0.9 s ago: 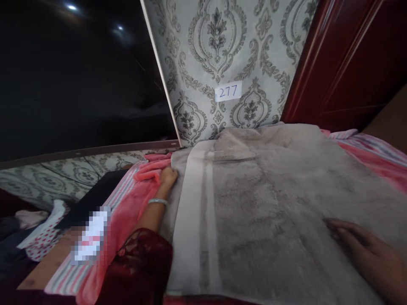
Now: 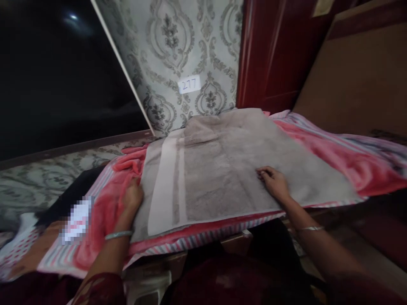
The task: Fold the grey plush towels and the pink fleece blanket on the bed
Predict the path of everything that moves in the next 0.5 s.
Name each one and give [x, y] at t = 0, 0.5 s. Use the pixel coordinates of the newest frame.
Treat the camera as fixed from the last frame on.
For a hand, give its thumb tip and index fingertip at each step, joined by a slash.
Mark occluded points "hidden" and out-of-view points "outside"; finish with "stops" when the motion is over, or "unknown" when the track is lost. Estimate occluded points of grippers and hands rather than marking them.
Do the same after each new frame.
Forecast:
left hand: [139, 186]/[137, 181] [161, 183]/[155, 182]

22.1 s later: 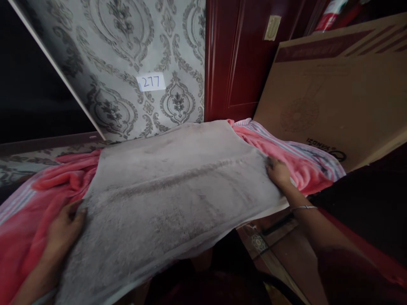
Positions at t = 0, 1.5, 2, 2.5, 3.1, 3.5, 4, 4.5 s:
grey plush towel: [178, 195] [185, 195] [177, 189] [177, 189] [177, 191] [178, 200] [178, 182] [185, 189]
right hand: [267, 166]/[267, 158] [230, 160]/[227, 159] [246, 161]/[238, 155] [252, 156]/[249, 154] [257, 158]/[252, 153] [270, 150]/[263, 146] [342, 87]/[333, 83] [232, 159]/[232, 153]

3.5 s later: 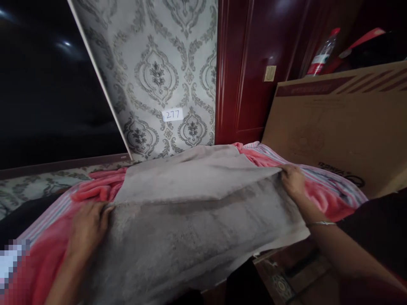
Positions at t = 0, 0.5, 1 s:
grey plush towel: [194, 216] [193, 199] [199, 207]
right hand: [281, 172]/[274, 168] [335, 121]/[328, 118] [244, 179]/[244, 174]

